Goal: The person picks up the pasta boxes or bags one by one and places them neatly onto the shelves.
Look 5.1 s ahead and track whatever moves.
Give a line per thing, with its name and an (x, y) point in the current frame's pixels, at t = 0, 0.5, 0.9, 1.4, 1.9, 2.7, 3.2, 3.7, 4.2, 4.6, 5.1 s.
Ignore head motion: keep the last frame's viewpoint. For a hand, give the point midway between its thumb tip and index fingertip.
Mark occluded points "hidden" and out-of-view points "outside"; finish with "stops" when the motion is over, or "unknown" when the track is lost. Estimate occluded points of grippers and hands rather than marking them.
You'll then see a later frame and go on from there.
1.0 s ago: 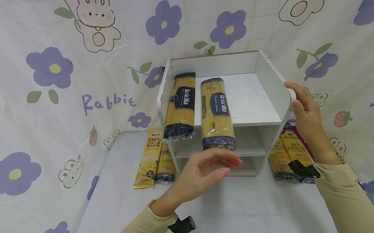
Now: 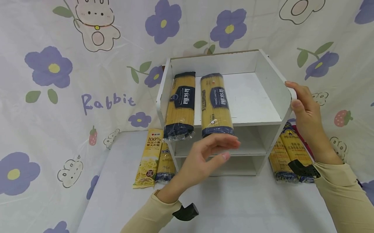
left hand: (232, 144) (230, 135) (231, 140) (218, 166) (170, 163) (152, 155) (155, 160) stops

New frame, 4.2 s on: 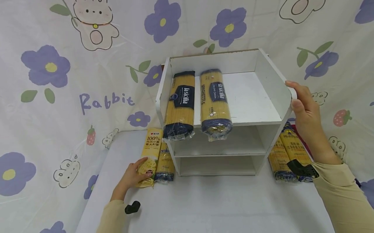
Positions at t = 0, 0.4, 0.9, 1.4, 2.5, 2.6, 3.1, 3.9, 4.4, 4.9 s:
yellow 100% durum wheat spaghetti bag: (150, 157) (149, 156) (149, 155) (149, 155) (146, 151) (145, 149) (141, 135) (133, 113) (129, 110) (142, 109)
left hand: (156, 161) (157, 160) (157, 159) (157, 160) (152, 157) (153, 156) (150, 148) (145, 138) (146, 138) (157, 140)

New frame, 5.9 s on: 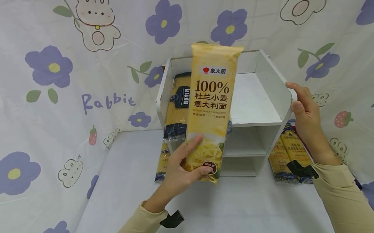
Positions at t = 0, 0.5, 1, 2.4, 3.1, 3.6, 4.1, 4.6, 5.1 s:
yellow 100% durum wheat spaghetti bag: (210, 115) (238, 120) (256, 124) (265, 126) (267, 128) (264, 121) (262, 115) stops
left hand: (207, 150) (229, 151) (247, 153) (266, 154) (268, 152) (268, 148) (265, 142) (273, 168) (280, 164)

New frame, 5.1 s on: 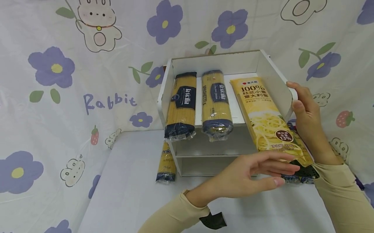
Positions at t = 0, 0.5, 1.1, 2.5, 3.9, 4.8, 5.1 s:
yellow 100% durum wheat spaghetti bag: (264, 116) (261, 110) (257, 104) stops
left hand: (281, 163) (275, 152) (270, 141) (155, 154) (173, 156) stops

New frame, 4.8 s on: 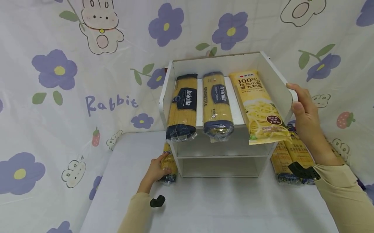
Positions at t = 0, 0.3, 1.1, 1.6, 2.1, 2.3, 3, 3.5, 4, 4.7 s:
navy and clear Ankara spaghetti bag: (169, 161) (169, 161) (166, 163) (157, 144) (147, 131) (145, 128) (142, 123) (157, 127) (198, 147) (209, 172)
left hand: (174, 157) (176, 157) (171, 162) (163, 151) (156, 144) (155, 144) (156, 146) (166, 155) (183, 166) (187, 177)

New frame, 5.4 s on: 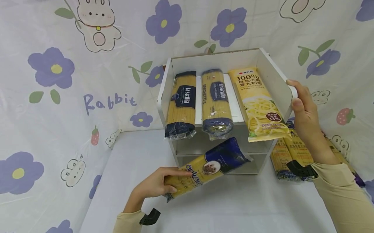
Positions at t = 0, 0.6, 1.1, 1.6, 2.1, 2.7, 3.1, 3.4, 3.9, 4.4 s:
navy and clear Ankara spaghetti bag: (206, 170) (195, 162) (188, 157) (186, 154) (186, 154) (187, 152) (187, 151) (187, 151) (187, 151) (188, 147)
left hand: (187, 176) (186, 171) (185, 167) (187, 164) (190, 165) (190, 161) (190, 159) (192, 165) (194, 171) (193, 164)

